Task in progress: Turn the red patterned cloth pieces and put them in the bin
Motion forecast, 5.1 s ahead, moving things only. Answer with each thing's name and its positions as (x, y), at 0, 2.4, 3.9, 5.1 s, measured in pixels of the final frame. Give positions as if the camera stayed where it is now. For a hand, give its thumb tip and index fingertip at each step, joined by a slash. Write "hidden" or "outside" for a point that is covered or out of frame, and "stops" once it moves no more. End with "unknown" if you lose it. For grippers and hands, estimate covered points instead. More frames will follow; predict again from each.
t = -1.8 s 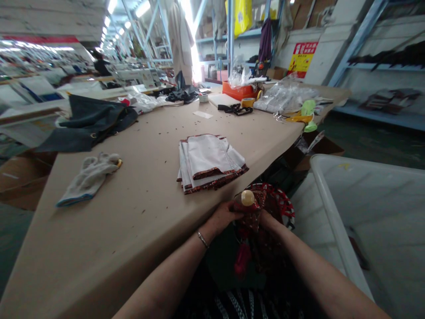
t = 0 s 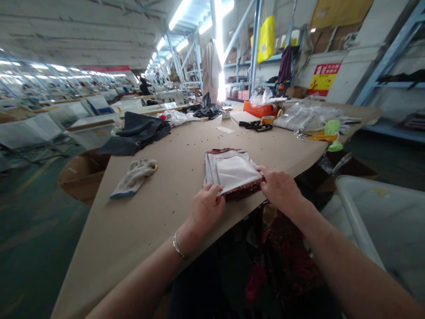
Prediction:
red patterned cloth piece with white lining: (236, 175) (273, 214) (345, 228) hidden
red patterned cloth piece with white lining: hidden (232, 172) (230, 172) (233, 191)
left hand: (222, 195)/(226, 197) (258, 209)/(257, 208) (225, 193)/(226, 196) (217, 211)/(213, 212)
right hand: (262, 182)/(255, 177) (273, 208)/(261, 210) (321, 190)/(314, 191) (256, 222)/(249, 222)

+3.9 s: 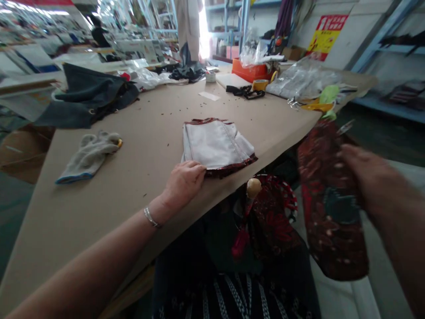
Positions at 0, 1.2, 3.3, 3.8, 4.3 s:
red patterned cloth piece with white lining: (211, 146) (213, 168) (252, 201) (256, 178) (288, 210)
left hand: (204, 171)/(206, 175) (190, 194)/(187, 195) (253, 207)/(248, 187) (237, 196)/(235, 198) (220, 174)/(220, 171)
right hand: (313, 164)/(304, 165) (239, 202)/(231, 202) unknown

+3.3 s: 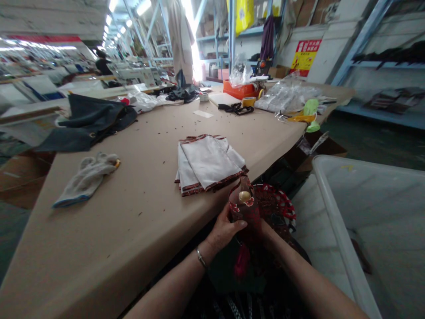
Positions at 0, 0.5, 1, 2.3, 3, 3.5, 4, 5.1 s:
red patterned cloth piece with white lining: (246, 214) (247, 190) (283, 220) hidden hidden hidden hidden hidden
red patterned cloth piece with white lining: (207, 161) (207, 161) (207, 161) (223, 225) (246, 212) (244, 217) (250, 198) (282, 219)
left hand: (246, 220)/(242, 199) (227, 210)/(226, 212) (214, 188)/(214, 185) (222, 250)/(219, 259) (239, 197)/(238, 205) (231, 213)/(236, 220) (232, 196)/(233, 198) (185, 190)/(189, 185)

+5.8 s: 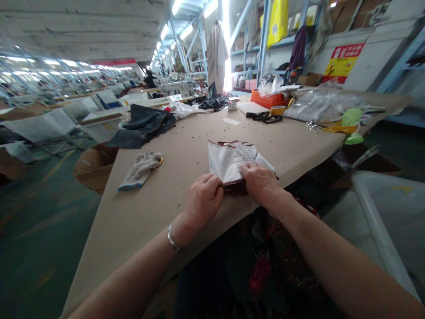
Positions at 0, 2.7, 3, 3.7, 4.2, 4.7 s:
red patterned cloth piece with white lining: (229, 166) (262, 216) (268, 199) (297, 243) (295, 253) (295, 253)
red patterned cloth piece with white lining: hidden (242, 163) (242, 163) (239, 163) (240, 165) (232, 164)
left hand: (218, 187)/(222, 189) (245, 213)/(243, 215) (252, 200)/(254, 203) (250, 163)/(241, 163) (234, 169)/(236, 171) (227, 180)/(227, 185)
right hand: (247, 176)/(242, 172) (279, 222)/(275, 220) (283, 209)/(272, 196) (302, 222)/(303, 220) (304, 214)/(300, 209) (242, 179)/(240, 180)

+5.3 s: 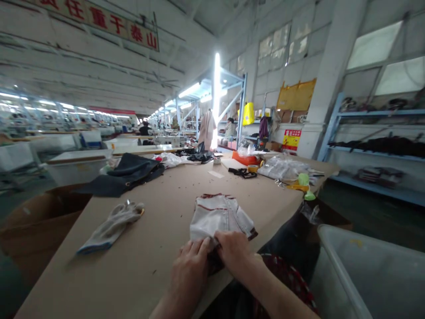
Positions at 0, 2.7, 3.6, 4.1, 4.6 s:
red patterned cloth piece with white lining: (212, 226) (261, 283) (251, 273) (286, 227) hidden
left hand: (201, 256)/(210, 242) (248, 281)/(248, 266) (235, 263)/(234, 267) (216, 239)/(216, 235) (213, 236)/(212, 239)

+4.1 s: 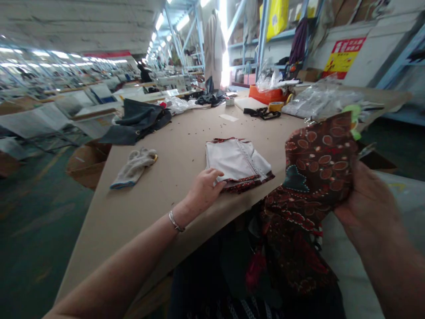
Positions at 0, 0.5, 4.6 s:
red patterned cloth piece with white lining: (232, 160) (233, 160) (289, 227)
left hand: (225, 181)/(226, 177) (223, 178)/(222, 180) (249, 159)/(243, 157)

